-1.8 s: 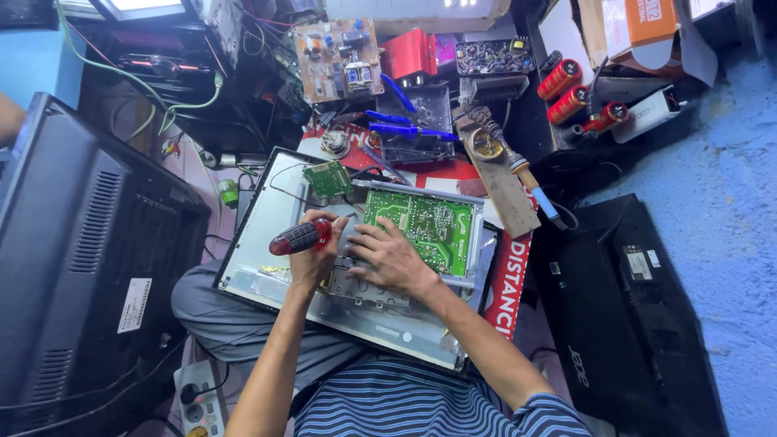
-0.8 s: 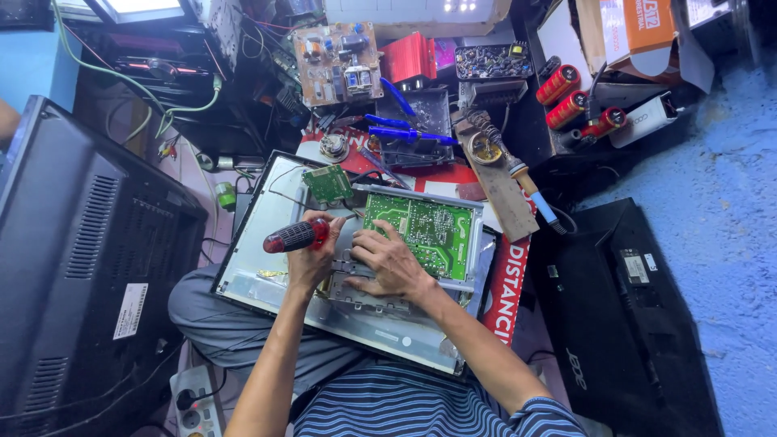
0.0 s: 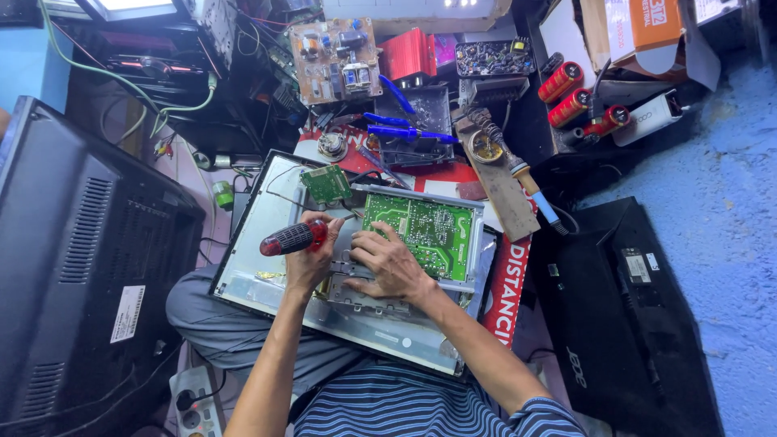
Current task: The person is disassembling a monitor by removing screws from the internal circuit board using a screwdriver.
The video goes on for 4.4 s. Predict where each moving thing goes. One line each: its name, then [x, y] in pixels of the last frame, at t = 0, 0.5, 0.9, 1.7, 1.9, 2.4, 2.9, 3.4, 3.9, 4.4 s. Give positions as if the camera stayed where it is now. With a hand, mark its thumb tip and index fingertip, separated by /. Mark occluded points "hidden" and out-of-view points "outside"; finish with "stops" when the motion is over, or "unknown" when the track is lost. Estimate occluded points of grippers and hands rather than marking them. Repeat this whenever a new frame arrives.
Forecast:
red and black screwdriver: [302, 235] [302, 237] [303, 237] [304, 239] [308, 241] [306, 242] [339, 276] [354, 266] [331, 285] [306, 277]
left hand: [344, 221]/[335, 224] [344, 223]/[336, 225] [346, 223]/[337, 225] [347, 224]/[338, 224] [349, 225]/[340, 225] [346, 226]/[338, 226] [359, 243]/[349, 238] [355, 238]/[341, 245] [341, 247]/[335, 246] [309, 235]/[305, 238]
right hand: [341, 279]/[353, 255] [426, 200]/[427, 188] [408, 199]/[402, 189] [402, 202]/[396, 189] [401, 201]/[396, 188] [405, 199]/[395, 189] [404, 196]/[394, 191] [409, 195]/[403, 181] [445, 306]/[486, 249] [448, 284]/[474, 249]

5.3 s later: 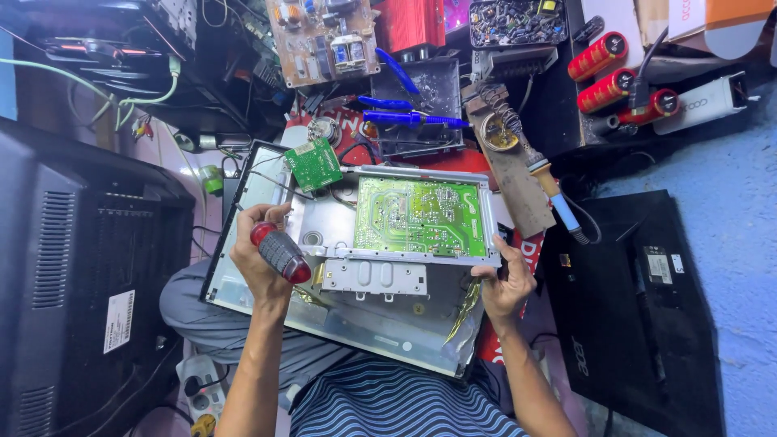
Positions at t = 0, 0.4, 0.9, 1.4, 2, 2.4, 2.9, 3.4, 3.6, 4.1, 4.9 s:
red and black screwdriver: [274, 246] [271, 228] [276, 209] [273, 210] [274, 211] [274, 210] [274, 210] [274, 210] [274, 211] [275, 213] [286, 251]
left hand: [282, 207]/[280, 211] [279, 186]/[279, 198] [283, 175]/[281, 190] [281, 177]/[280, 192] [281, 178]/[281, 192] [281, 178]/[280, 192] [280, 178]/[282, 194] [281, 179]/[281, 194] [281, 180]/[280, 196] [281, 183]/[281, 198] [288, 210]/[287, 221]
right hand: [467, 272]/[491, 238] [470, 264]/[493, 232] [475, 255]/[495, 226] [474, 257]/[494, 228] [472, 258]/[494, 228] [472, 257]/[494, 228] [471, 257]/[492, 228] [471, 258]/[492, 229] [471, 258]/[492, 229] [468, 260]/[491, 230] [461, 278]/[485, 246]

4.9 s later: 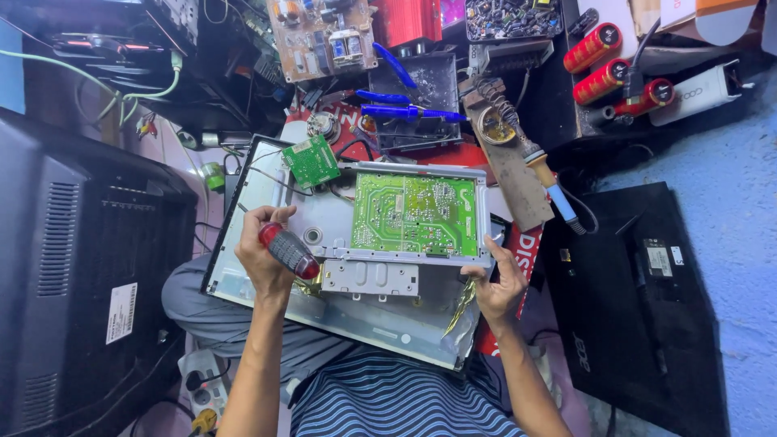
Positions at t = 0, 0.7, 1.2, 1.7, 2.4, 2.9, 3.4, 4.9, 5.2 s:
red and black screwdriver: [283, 245] [290, 259] [293, 260] [316, 281] [371, 249] [383, 232] [379, 226] stops
left hand: [284, 204]/[284, 215] [290, 214]/[287, 222] [293, 215]/[289, 221] [332, 242]/[305, 216] [379, 219]/[355, 215] [366, 216]/[362, 215] [361, 213]/[361, 209] stops
right hand: [458, 272]/[482, 240] [451, 273]/[477, 242] [453, 273]/[478, 243] [450, 271]/[473, 240] [393, 173]/[394, 166] [394, 167]/[396, 169] stops

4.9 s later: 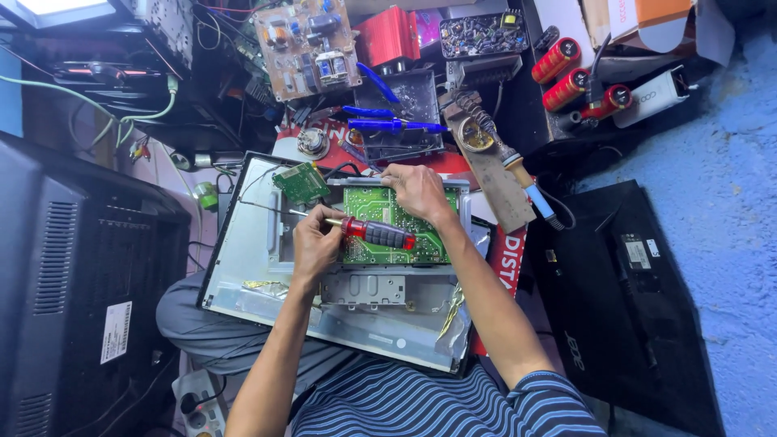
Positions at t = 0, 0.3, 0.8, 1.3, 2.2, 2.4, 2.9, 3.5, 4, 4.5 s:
red and black screwdriver: [365, 229] [366, 231] [369, 232] [366, 227] [369, 228] [364, 232] [343, 254] [332, 277] [255, 261] [284, 281]
left hand: [347, 224]/[346, 218] [346, 224]/[347, 220] [350, 225]/[351, 221] [348, 227]/[347, 221] [346, 225]/[347, 221] [343, 223]/[344, 218] [325, 237]/[333, 203] [321, 252]/[339, 227] [310, 240]/[321, 251] [337, 251]/[331, 224]
right hand: [384, 178]/[382, 182] [384, 180]/[382, 183] [455, 216]/[451, 201] [432, 268]/[455, 242] [443, 263]/[458, 247] stops

